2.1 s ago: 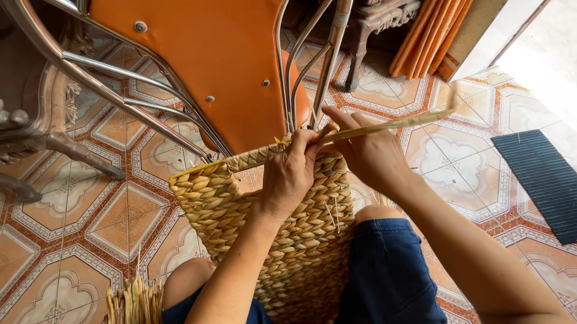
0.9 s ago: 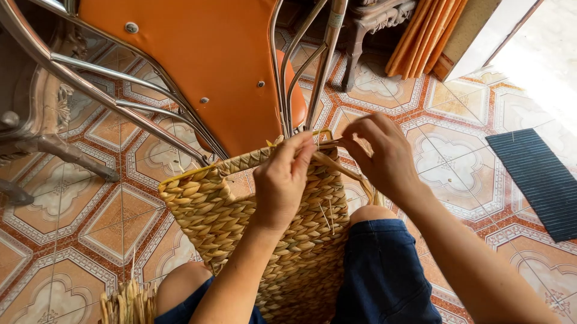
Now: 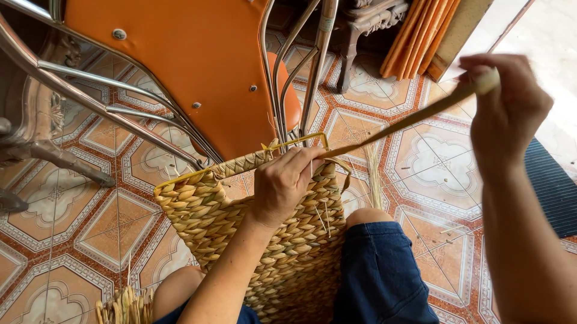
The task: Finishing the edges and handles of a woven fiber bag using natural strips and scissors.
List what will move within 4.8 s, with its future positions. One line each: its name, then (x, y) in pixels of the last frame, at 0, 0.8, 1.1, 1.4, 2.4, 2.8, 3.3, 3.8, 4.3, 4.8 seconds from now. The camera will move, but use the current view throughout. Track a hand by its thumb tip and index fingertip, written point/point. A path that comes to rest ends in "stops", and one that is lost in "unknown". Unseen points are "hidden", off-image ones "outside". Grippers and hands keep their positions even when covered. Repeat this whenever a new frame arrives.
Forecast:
dried fiber strip: (406, 121) (363, 128) (335, 138) (343, 144) (365, 121) (337, 103) (301, 209) (332, 215) (357, 192) (356, 194)
dried fiber strip: (346, 176) (346, 176) (346, 176) (346, 176) (346, 176) (346, 176) (328, 146) hidden hidden hidden
left hand: (321, 158)/(320, 150) (316, 169)/(316, 160) (315, 170)/(315, 160) (314, 167)/(311, 161) (308, 157)/(303, 145) (305, 134)/(311, 140) (291, 129)/(311, 134) (344, 182)/(340, 164) (311, 156)/(310, 135) (307, 157)/(310, 143)
right hand: (481, 62)/(467, 61) (326, 143)/(309, 126) (317, 158)/(309, 155) (358, 140)/(363, 145) (379, 113)/(374, 113) (333, 134)/(337, 119) (340, 148)/(335, 140) (318, 138)/(313, 131) (327, 135)/(315, 135) (328, 138)/(308, 135)

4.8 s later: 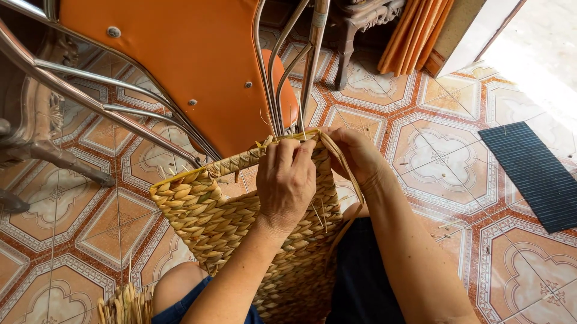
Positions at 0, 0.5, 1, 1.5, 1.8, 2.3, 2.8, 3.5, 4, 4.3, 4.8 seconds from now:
dried fiber strip: (357, 191) (352, 188) (349, 190) (347, 190) (349, 192) (351, 194) (351, 192) (320, 218) (269, 182) (224, 219) (203, 177)
dried fiber strip: hidden hidden hidden hidden hidden (319, 161) (309, 167) (304, 201) (300, 211) stops
left hand: (307, 154)/(311, 139) (308, 138)/(297, 117) (308, 134)/(302, 141) (312, 143)/(306, 145) (319, 147)/(309, 143) (323, 152)/(321, 159) (314, 194)/(299, 198) (292, 225)/(290, 209) (317, 141)/(316, 131) (286, 161)/(270, 136) (264, 189)/(253, 173)
right hand: (329, 135)/(309, 132) (329, 132)/(320, 120) (324, 127)/(318, 124) (325, 125)/(320, 124) (325, 124)/(321, 124) (327, 123)/(325, 122) (334, 125)/(327, 125) (329, 127)/(320, 123) (322, 119)/(319, 120) (306, 138)/(303, 136) (310, 124)/(309, 126)

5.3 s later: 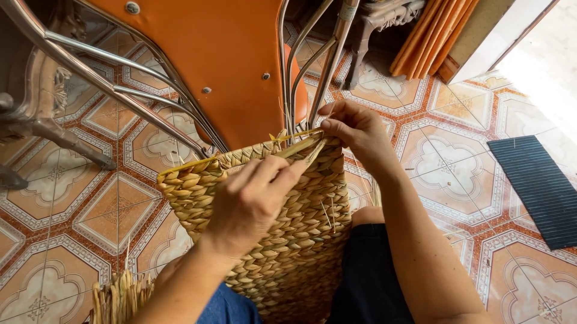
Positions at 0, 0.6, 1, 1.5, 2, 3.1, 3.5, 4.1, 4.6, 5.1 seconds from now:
dried fiber strip: (293, 149) (235, 181) (174, 244) (209, 216) (281, 157) (220, 158) (254, 153) (202, 191) (254, 170) (278, 221)
dried fiber strip: (308, 157) (227, 136) (204, 104) (295, 199) (191, 138) (184, 143) (165, 152) (281, 156) (210, 111) (254, 127)
left hand: (290, 171)/(300, 163) (224, 152)/(230, 139) (296, 119)/(302, 110) (321, 181)/(326, 166) (272, 158)/(265, 143) (300, 155)/(299, 153) (252, 159)/(241, 157) (272, 180)/(263, 161) (259, 224)/(226, 203) (282, 163)/(283, 164)
right hand: (325, 121)/(322, 120) (307, 140)/(302, 133) (315, 127)/(316, 120) (305, 131)/(303, 130) (315, 120)/(317, 116) (297, 133)/(297, 128) (296, 134)/(301, 129) (315, 114)/(309, 113) (286, 136)/(286, 131) (289, 149)/(287, 137)

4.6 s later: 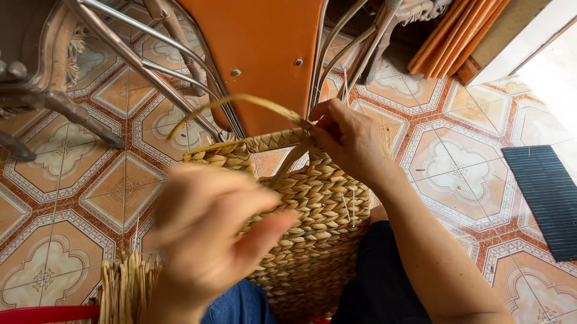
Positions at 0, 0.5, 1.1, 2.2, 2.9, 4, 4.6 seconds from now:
dried fiber strip: (288, 162) (314, 216) (308, 196) stops
dried fiber strip: (243, 98) (289, 117) (287, 94) (291, 201) (307, 179) hidden hidden
left hand: (296, 217)/(264, 193) (305, 157)/(306, 159) (312, 129)/(307, 131) (327, 155)/(322, 148) (326, 152)/(319, 143) (313, 143)/(307, 136) (309, 134)/(303, 103)
right hand: (312, 130)/(313, 125) (315, 144)/(314, 131) (326, 146)/(324, 131) (320, 134)/(314, 140) (327, 121)/(311, 121) (329, 130)/(314, 126) (334, 119)/(327, 118)

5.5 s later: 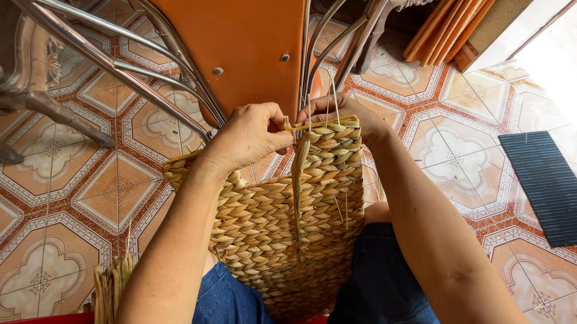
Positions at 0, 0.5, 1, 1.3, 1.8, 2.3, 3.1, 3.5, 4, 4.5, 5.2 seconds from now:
dried fiber strip: (298, 193) (298, 193) (298, 193) (298, 193) (298, 193) (298, 193) (298, 193) (295, 174) (287, 199) stops
dried fiber strip: hidden hidden hidden hidden (286, 134) (308, 121) (361, 169) (398, 98) (329, 179) (315, 173) (300, 173)
left hand: (291, 139)/(284, 131) (288, 141)/(284, 132) (287, 140)/(288, 130) (286, 137)/(284, 134) (288, 132)/(284, 127) (292, 143)/(292, 116) (309, 149)/(308, 139) (306, 155)/(293, 149) (299, 108)/(293, 103) (297, 134)/(294, 132) (297, 128)/(296, 127)
right hand: (308, 119)/(301, 123) (302, 127)/(293, 131) (298, 128)/(290, 133) (356, 64)/(350, 69) (286, 137)/(293, 133) (338, 122)/(343, 106) (318, 133)/(314, 125) (384, 95)/(370, 94) (341, 173)/(328, 175) (324, 141)/(319, 128) (298, 157)/(302, 134)

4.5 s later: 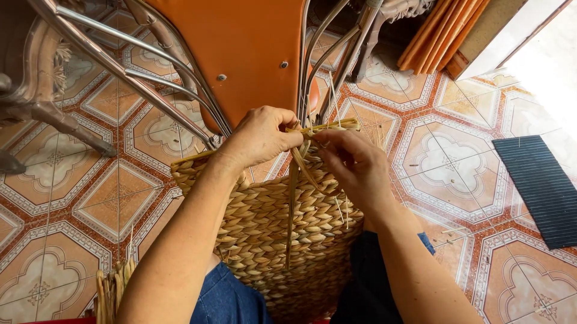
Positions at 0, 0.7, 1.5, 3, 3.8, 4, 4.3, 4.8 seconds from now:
dried fiber strip: (291, 207) (291, 207) (291, 207) (291, 207) (384, 132) (415, 134) (352, 166) (323, 157)
dried fiber strip: (316, 180) (301, 180) (316, 190) (354, 110) hidden hidden hidden hidden
left hand: (297, 142)/(294, 140) (297, 137)/(297, 136) (307, 142)/(291, 125) (294, 130)/(291, 129) (213, 147)/(217, 136) (296, 147)/(283, 134) (295, 146)/(288, 145) (290, 147)/(286, 144)
right hand: (324, 149)/(319, 137) (299, 165)/(303, 143) (313, 132)/(306, 136) (376, 93)/(373, 94) (374, 137)/(361, 126) (455, 117)/(447, 82) (359, 150)/(350, 142) (325, 165)/(334, 168)

